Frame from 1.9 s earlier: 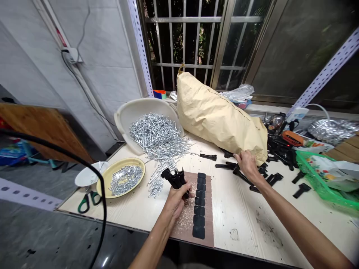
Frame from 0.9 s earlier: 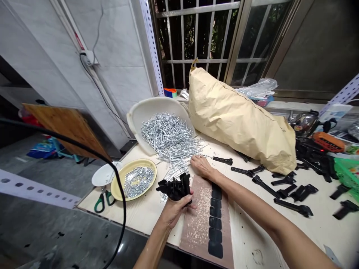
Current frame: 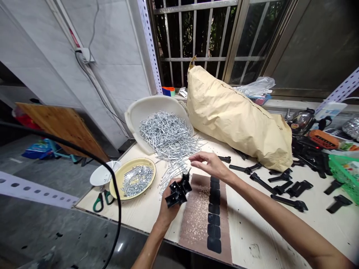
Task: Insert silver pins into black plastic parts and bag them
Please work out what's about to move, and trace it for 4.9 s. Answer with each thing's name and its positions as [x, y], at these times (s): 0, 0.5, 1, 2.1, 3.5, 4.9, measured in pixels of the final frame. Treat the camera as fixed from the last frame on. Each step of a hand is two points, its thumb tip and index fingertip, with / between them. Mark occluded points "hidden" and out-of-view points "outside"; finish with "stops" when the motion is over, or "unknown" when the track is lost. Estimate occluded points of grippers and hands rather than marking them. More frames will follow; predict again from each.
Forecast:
bunch of black plastic parts: [178, 192] [162, 189] [166, 184] [154, 183] [162, 183] [154, 177]
left hand: [185, 191]/[183, 182] [177, 189]/[172, 183] [181, 188]/[179, 185] [172, 187]/[171, 184] [174, 188]/[172, 188] [169, 181]/[166, 180]
right hand: [192, 165]/[188, 162] [182, 169]/[181, 172] [182, 162]/[181, 145] [179, 172]/[179, 176] unknown

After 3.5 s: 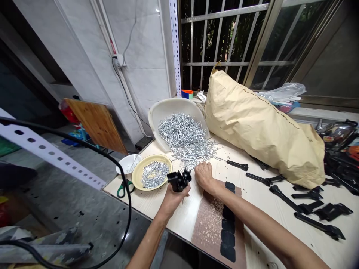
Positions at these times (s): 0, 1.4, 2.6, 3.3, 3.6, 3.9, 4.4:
bunch of black plastic parts: [179, 180] [173, 173] [193, 170] [193, 163] [203, 158] [211, 157] [211, 151]
left hand: [191, 187]/[188, 186] [188, 179]/[184, 178] [203, 182]/[200, 176] [209, 170]/[206, 167] [218, 169]/[212, 161] [219, 165]/[216, 156] [223, 164]/[218, 155]

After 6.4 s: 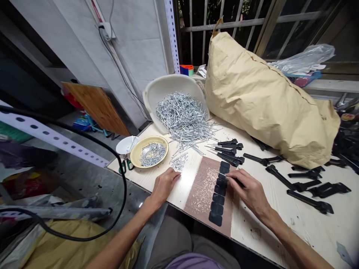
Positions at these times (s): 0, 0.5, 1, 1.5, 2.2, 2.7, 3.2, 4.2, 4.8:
black plastic part with pin: [238, 181] [219, 184] [226, 189] [249, 198] [242, 199] [242, 199] [277, 182] [285, 185] [301, 193]
left hand: [179, 176]/[182, 176] [185, 169]/[185, 172] [194, 169]/[193, 170] [199, 172]/[199, 172] [200, 172]/[199, 172] [200, 172]/[199, 174] [209, 177]/[206, 167] [207, 176]/[206, 169] [207, 177]/[206, 171]
right hand: [230, 180]/[226, 178] [214, 180]/[205, 174] [205, 178]/[198, 170] [209, 176]/[210, 180] [207, 177]/[208, 179] [207, 177]/[207, 178] [236, 166]/[234, 167] [230, 186]/[230, 190] [241, 188]/[241, 189]

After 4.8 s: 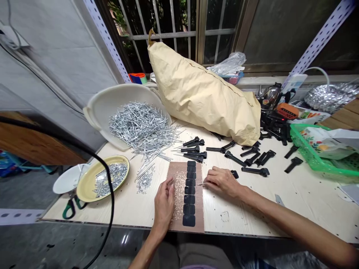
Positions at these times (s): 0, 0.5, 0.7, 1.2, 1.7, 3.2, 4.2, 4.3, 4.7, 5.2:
black plastic part with pin: [224, 179] [221, 187] stops
black plastic part with pin: hidden [195, 154] [193, 154] [192, 164] [188, 173] [196, 176] stops
left hand: [173, 185]/[173, 178] [148, 185]/[151, 182] [145, 181]/[149, 178] [153, 172]/[155, 173] [158, 169]/[161, 171] [166, 175]/[168, 174] [170, 177]/[171, 177] [170, 176]/[171, 177] [171, 178]/[171, 178] [168, 177]/[169, 176]
right hand: [205, 183]/[207, 184] [179, 156]/[181, 156] [180, 154]/[180, 155] [177, 163]/[173, 162] [170, 173]/[164, 169] [176, 176]/[179, 177] [178, 178]/[180, 178] [178, 177]/[181, 179] [180, 179]/[180, 180] [177, 176]/[179, 178]

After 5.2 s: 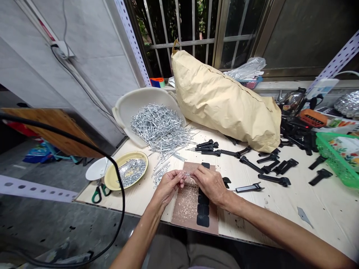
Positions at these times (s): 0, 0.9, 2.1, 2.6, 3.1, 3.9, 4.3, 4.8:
black plastic part with pin: [214, 179] [213, 180] [228, 176] [231, 173] [232, 182] [246, 180] [247, 189] [247, 189]
left hand: [186, 174]/[186, 174] [188, 175]/[187, 177] [192, 176]/[189, 167] [189, 177]/[185, 168] [190, 177]/[186, 169] [190, 177]/[186, 169] [183, 177]/[181, 170] [169, 168]/[171, 168]
right hand: [193, 174]/[195, 176] [196, 178]/[196, 180] [207, 172]/[206, 172] [212, 179]/[213, 182] [213, 182]/[213, 185] [226, 182]/[227, 184] [205, 154]/[207, 154] [202, 153]/[201, 153]

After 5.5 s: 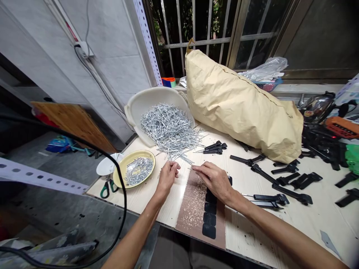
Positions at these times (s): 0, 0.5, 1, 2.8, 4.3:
black plastic part with pin: [216, 175] [217, 180] [220, 181] [245, 179] [242, 184]
left hand: [179, 164]/[179, 166] [188, 171]/[188, 169] [190, 172]/[191, 170] unknown
right hand: [198, 173]/[192, 168] [197, 176]/[192, 172] [199, 176]/[199, 175] [225, 175]/[225, 176] [223, 187]/[222, 189]

